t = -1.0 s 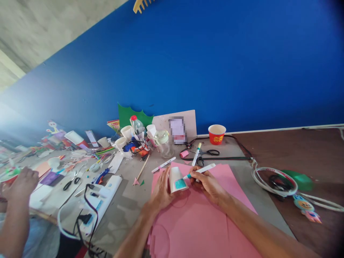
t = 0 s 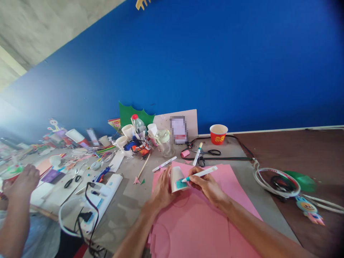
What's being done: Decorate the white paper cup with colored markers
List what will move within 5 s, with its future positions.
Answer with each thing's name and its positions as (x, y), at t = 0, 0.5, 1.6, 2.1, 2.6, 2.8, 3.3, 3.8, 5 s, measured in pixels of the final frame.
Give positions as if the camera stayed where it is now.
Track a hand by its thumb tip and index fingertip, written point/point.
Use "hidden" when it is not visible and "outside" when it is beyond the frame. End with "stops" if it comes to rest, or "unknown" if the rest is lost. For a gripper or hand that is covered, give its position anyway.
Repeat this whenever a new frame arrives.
white paper cup with teal patch: (178, 179) (177, 178) (177, 181) (165, 172) (170, 174) stops
white marker with teal band: (200, 173) (209, 169) (198, 187) (198, 183) (197, 184) (197, 182) (196, 187) (187, 187) (193, 181)
left hand: (178, 191)/(172, 167) (181, 189)/(168, 165) (183, 200)/(171, 165) (167, 175)/(157, 160) (172, 180)/(160, 161) (151, 168)/(146, 162) (171, 192)/(183, 188) (190, 201)/(190, 190) (188, 199)/(188, 199)
right hand: (188, 177)/(191, 179) (196, 164)/(193, 165) (187, 177)/(183, 174) (189, 178)/(185, 171) (190, 179)/(184, 172) (191, 178)/(186, 170) (194, 182)/(186, 170) (189, 188)/(175, 177) (202, 159)/(197, 159)

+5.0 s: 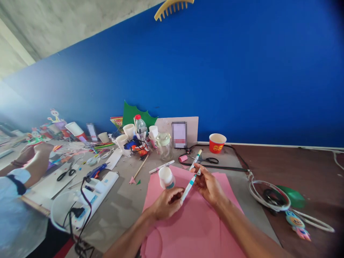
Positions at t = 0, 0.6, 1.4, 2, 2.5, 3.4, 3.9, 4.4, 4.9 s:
white marker with teal band: (189, 186) (188, 187) (189, 185) (189, 185) (162, 161) (162, 166) stops
white marker with green band and yellow tip: (196, 160) (196, 160) (196, 160) (196, 160) (196, 160) (196, 160) (196, 160) (192, 154) (187, 256)
left hand: (183, 204)/(183, 204) (183, 204)/(180, 204) (183, 196)/(188, 192) (181, 192)/(187, 193) (156, 176)/(158, 169) (148, 173)/(153, 169) (143, 169)/(144, 163) (147, 170)/(148, 164) (145, 169)/(147, 165)
right hand: (199, 166)/(195, 165) (196, 168)/(192, 166) (193, 171)/(192, 172) (193, 174)/(191, 176) (196, 169)/(194, 161) (193, 174)/(192, 166) (195, 172)/(194, 163) (195, 159)/(196, 156) (200, 199)/(192, 188)

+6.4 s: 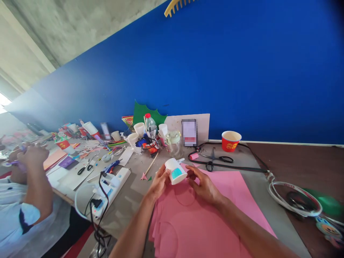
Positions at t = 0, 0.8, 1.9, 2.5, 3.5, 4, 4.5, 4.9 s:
white paper cup with teal patch: (176, 171) (183, 177) (184, 178) (184, 178) (187, 172) (192, 167) stops
white marker with teal band: (181, 160) (181, 160) (181, 160) (181, 160) (171, 164) (168, 160) (171, 163) (174, 170)
left hand: (170, 169)/(174, 162) (175, 179)/(176, 163) (176, 182)/(184, 173) (180, 184)/(184, 172) (161, 170)/(164, 169) (160, 169)/(163, 165) (161, 171)/(165, 167) (164, 171)/(168, 169)
right hand: (189, 179)/(184, 167) (195, 182)/(186, 171) (191, 182)/(184, 169) (194, 180)/(185, 170) (198, 174)/(192, 167) (202, 170)/(194, 164) stops

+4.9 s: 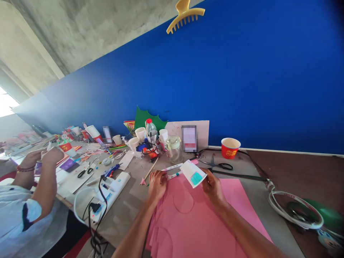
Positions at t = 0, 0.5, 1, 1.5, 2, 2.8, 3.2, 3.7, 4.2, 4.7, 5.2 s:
white paper cup with teal patch: (193, 174) (188, 178) (190, 176) (190, 175) (187, 175) (173, 182) (177, 199) (184, 211) (181, 223) (175, 181) (176, 178)
white marker with teal band: (173, 176) (171, 177) (171, 169) stops
white marker with pink band: (173, 167) (173, 167) (169, 162) (173, 178) (181, 178) (196, 177) (194, 177) (192, 175) (199, 173) (201, 179) (191, 185)
left hand: (164, 176)/(167, 174) (162, 176)/(165, 171) (161, 171)/(163, 169) (173, 179)/(176, 177) (180, 187)/(186, 183) (164, 178)/(179, 178) (166, 194)/(187, 188) (177, 206)/(194, 208) (174, 209)/(192, 210) (165, 177)/(173, 176) (175, 186)/(182, 175)
right hand: (202, 176)/(195, 171) (200, 179)/(191, 174) (201, 177)/(193, 171) (200, 176)/(193, 171) (196, 176)/(189, 174) (188, 181)/(184, 178) (193, 173)/(189, 183) (184, 180)/(189, 188) (199, 168)/(197, 178) (196, 174)/(193, 167) (189, 188)/(181, 178)

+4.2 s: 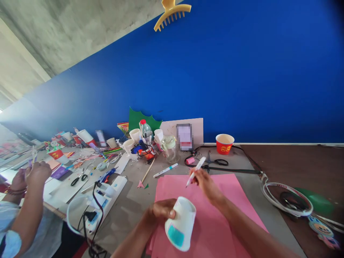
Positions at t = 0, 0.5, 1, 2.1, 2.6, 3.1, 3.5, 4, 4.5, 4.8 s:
white paper cup with teal patch: (181, 224) (173, 181) (174, 179) (174, 177) (178, 176) (178, 178) (180, 177) (181, 181) (182, 185) (182, 185)
white marker with pink band: (196, 171) (198, 178) (188, 185) (190, 183) (195, 180) (200, 176) (205, 172) (209, 181) (207, 190) (207, 193)
left hand: (173, 211)/(191, 210) (163, 179)/(171, 176) (173, 186)/(179, 175) (180, 188)/(165, 166) (181, 190)/(169, 168) (179, 189)/(168, 169) (179, 191)/(171, 169) (179, 192)/(174, 170) (180, 191)/(176, 172) (180, 191)/(177, 173)
right hand: (196, 167)/(194, 176) (193, 173)/(190, 166) (187, 188)/(178, 178) (190, 185)/(178, 177) (192, 182)/(184, 175) unknown

